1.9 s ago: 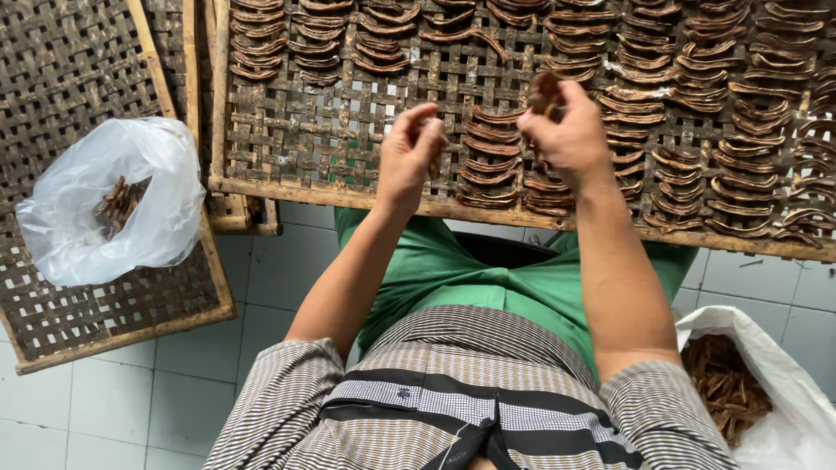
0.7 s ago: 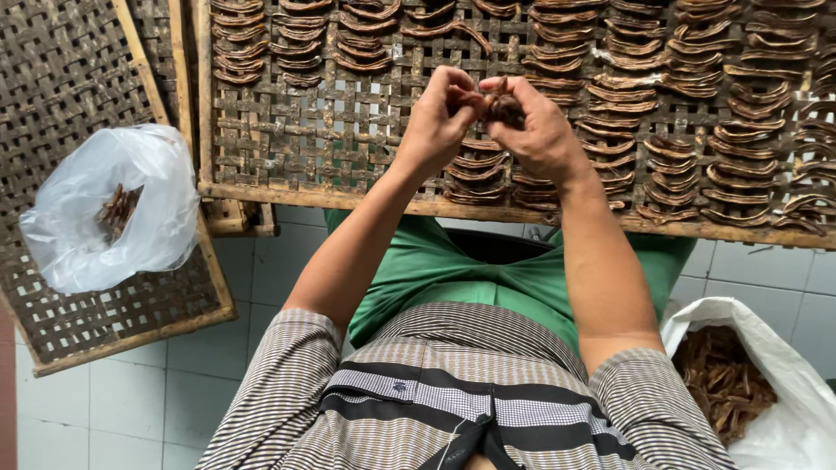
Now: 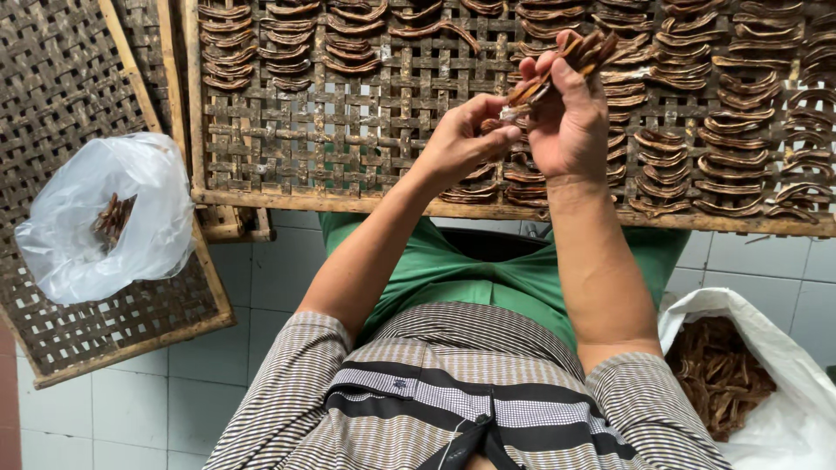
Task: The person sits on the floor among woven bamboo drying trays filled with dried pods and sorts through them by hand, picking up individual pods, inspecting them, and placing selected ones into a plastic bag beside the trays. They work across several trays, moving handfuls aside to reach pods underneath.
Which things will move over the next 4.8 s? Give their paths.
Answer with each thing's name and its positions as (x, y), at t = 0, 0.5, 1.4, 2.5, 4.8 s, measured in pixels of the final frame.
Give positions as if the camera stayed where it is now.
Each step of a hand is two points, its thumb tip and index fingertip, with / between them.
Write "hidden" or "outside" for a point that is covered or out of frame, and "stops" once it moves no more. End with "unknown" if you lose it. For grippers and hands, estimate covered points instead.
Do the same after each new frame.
translucent plastic bag: (107, 218) (107, 218) (107, 218) (107, 218) (120, 244)
bunch of dried brown pods: (559, 74) (536, 58) (397, 176) (89, 209) hidden
left hand: (521, 136)/(520, 114) (408, 149)/(410, 146) (393, 138)/(409, 132) (96, 165)/(93, 183) (65, 263)/(25, 252)
right hand: (567, 66)/(570, 40) (520, 80)/(526, 64) (472, 163)/(450, 133) (441, 100)/(447, 83) (166, 245)/(140, 234)

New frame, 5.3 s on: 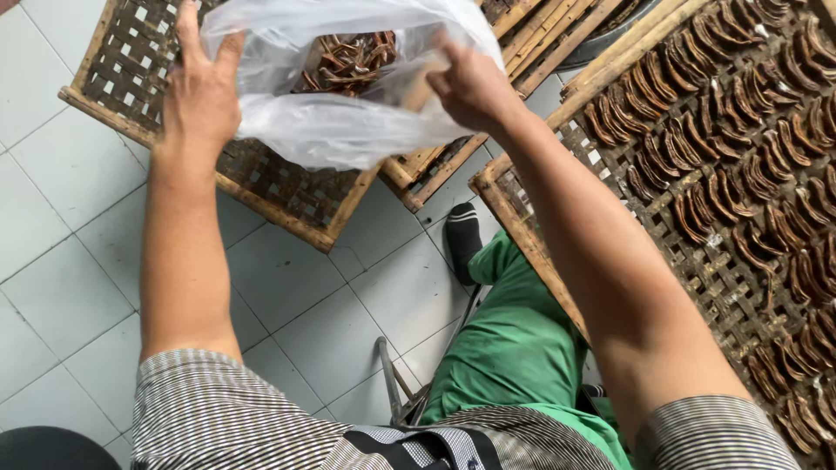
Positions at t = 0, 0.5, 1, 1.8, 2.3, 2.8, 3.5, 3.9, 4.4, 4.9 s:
translucent plastic bag: (353, 78) (360, 63) stops
handful of curved dried pods: hidden hidden hidden (652, 334) (626, 329) (651, 349) (632, 320) (620, 310) (741, 400) (764, 429)
small bunch of dried pods: hidden hidden hidden hidden hidden hidden hidden hidden (592, 344) (629, 317)
left hand: (209, 80)/(237, 29) (308, 34)/(319, 21) (610, 249)/(624, 250) (577, 341)/(592, 337) (594, 352)/(601, 338) (585, 357)/(593, 347) (584, 350)/(596, 338) (581, 348)/(589, 340) (592, 346)/(607, 331) (637, 317)/(638, 319)
right hand: (433, 78)/(435, 48) (639, 281)/(648, 264) (619, 348)/(631, 339) (661, 342)/(668, 330) (628, 332)/(633, 326) (617, 374)/(653, 357) (622, 319)/(639, 312) (625, 322)/(628, 308) (746, 396)/(758, 388) (760, 413)/(776, 401)

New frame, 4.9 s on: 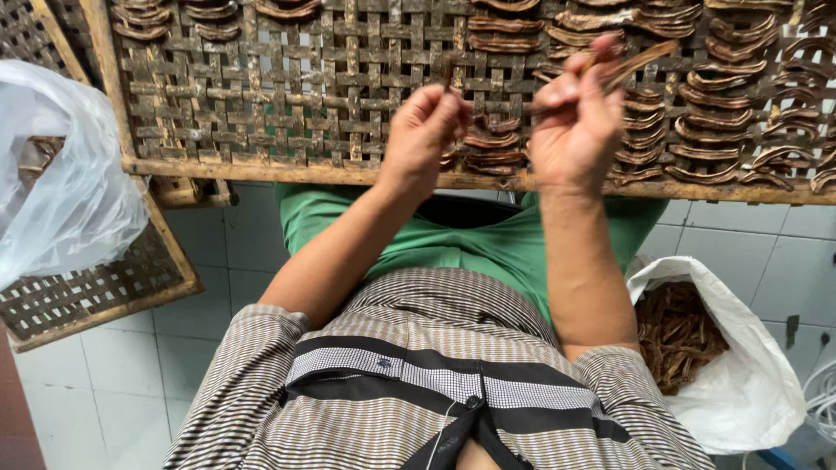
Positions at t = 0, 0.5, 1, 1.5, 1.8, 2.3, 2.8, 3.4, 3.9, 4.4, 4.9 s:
handful of curved dried pods: (614, 73) (480, 127) (480, 117) (537, 81) (495, 132) (535, 95) (461, 138) (458, 152) (421, 169) (575, 45) (561, 36)
small bunch of dried pods: (451, 102) (444, 149) (443, 144) (380, 106) (398, 122) (420, 123) (427, 114) (375, 116) (404, 152) hidden hidden
left hand: (454, 96)/(460, 95) (445, 164)/(441, 144) (437, 162)/(439, 150) (388, 103)/(388, 89) (388, 107)/(394, 100) (410, 112)/(415, 104) (443, 124)/(442, 123) (380, 126)/(394, 118) (407, 142)/(418, 146) (405, 127)/(402, 117) (495, 147)/(497, 140)
right hand: (594, 65)/(605, 35) (491, 116)/(491, 111) (474, 124)/(479, 103) (510, 96)/(535, 78) (480, 142)/(490, 124) (543, 81)/(545, 81) (456, 134)/(456, 121) (459, 141)/(455, 128) (432, 154)/(440, 141) (588, 45)/(576, 27) (560, 36)/(553, 26)

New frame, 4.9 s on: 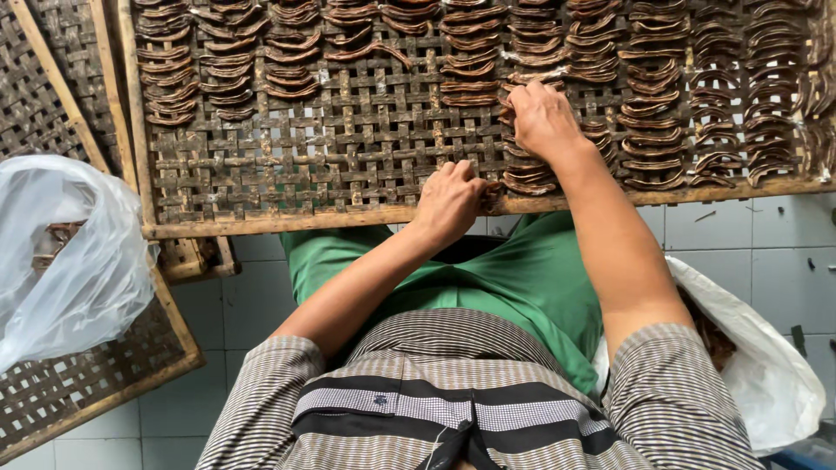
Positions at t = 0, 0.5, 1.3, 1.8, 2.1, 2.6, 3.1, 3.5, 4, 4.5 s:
handful of curved dried pods: (516, 102) (550, 108) (492, 157) (443, 161) (451, 151) (507, 155) hidden hidden hidden hidden
bundle of dried brown pods: hidden hidden hidden (513, 139) (587, 98) (572, 153) (535, 160) (555, 123) (518, 163) (559, 147)
left hand: (476, 196)/(478, 190) (469, 196)/(473, 185) (475, 139)/(474, 136) (461, 140)/(454, 151) (473, 142)/(476, 148) (510, 161)/(520, 149) (290, 205)/(298, 203) (225, 246)/(233, 252) (481, 190)/(472, 184) (466, 195)/(471, 184)
right hand: (516, 101)/(508, 95) (549, 90)/(543, 79) (511, 136)/(511, 124) (510, 143)/(506, 128) (577, 89)/(590, 65) (550, 161)/(565, 129) (545, 162)/(521, 140) (548, 119)/(544, 103) (523, 165)/(506, 131) (548, 148)/(550, 108)

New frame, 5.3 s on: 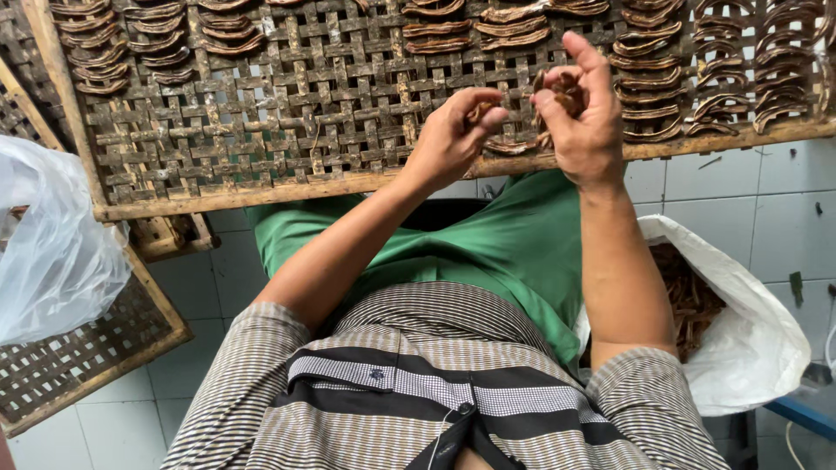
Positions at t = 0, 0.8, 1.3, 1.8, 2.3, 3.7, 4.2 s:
bundle of dried brown pods: (562, 99) (555, 99) (471, 89) (332, 89) (78, 214) hidden hidden
handful of dried brown pods: hidden hidden hidden hidden hidden (518, 14) (539, 5)
left hand: (505, 117)/(501, 103) (462, 150)/(464, 141) (378, 70)/(386, 63) (275, 62)/(298, 53) outside/(20, 209) (441, 59)/(456, 35) (454, 34)/(455, 30)
right hand: (537, 96)/(559, 46) (542, 91)/(561, 54) (454, 80)/(469, 32) (328, 102)/(314, 29) (489, 55)/(489, 28) (507, 15)/(505, 5) outside

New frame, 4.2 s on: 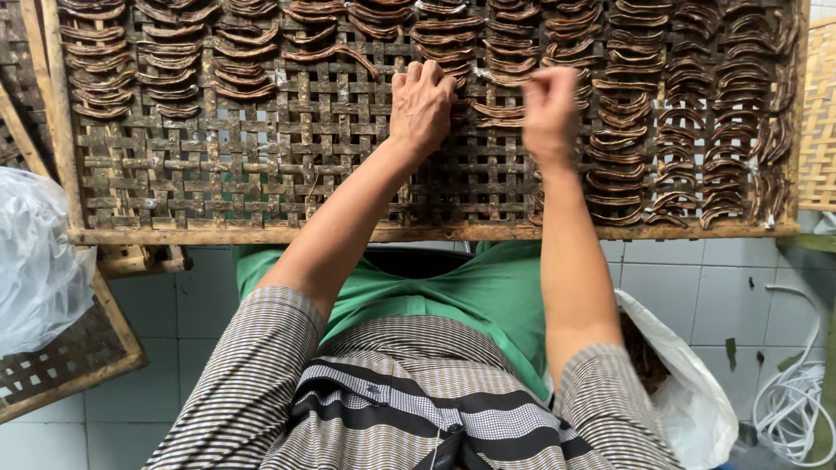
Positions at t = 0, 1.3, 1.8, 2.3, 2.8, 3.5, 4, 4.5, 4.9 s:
handful of dried brown pods: (529, 81) (513, 134) (636, 109) (496, 148) (508, 110) (492, 110) (515, 64) (603, 65) (501, 79)
few curved dried pods: hidden (463, 165) (443, 172) (406, 150) (417, 124) (450, 58) (421, 56) (447, 55) (424, 21)
left hand: (451, 94)/(452, 90) (472, 170)/(469, 176) (446, 177)/(447, 186) (416, 155)/(417, 151) (426, 127)/(420, 120) (460, 68)/(460, 68) (425, 62)/(424, 50) (452, 64)/(452, 61) (428, 24)/(426, 14)
right hand: (530, 75)/(537, 73) (535, 101)/(528, 84) (658, 66)/(666, 49) (495, 148)/(498, 142) (514, 107)/(505, 97) (499, 114)/(489, 105) (504, 63)/(514, 55) (604, 41)/(608, 37) (485, 80)/(496, 72)

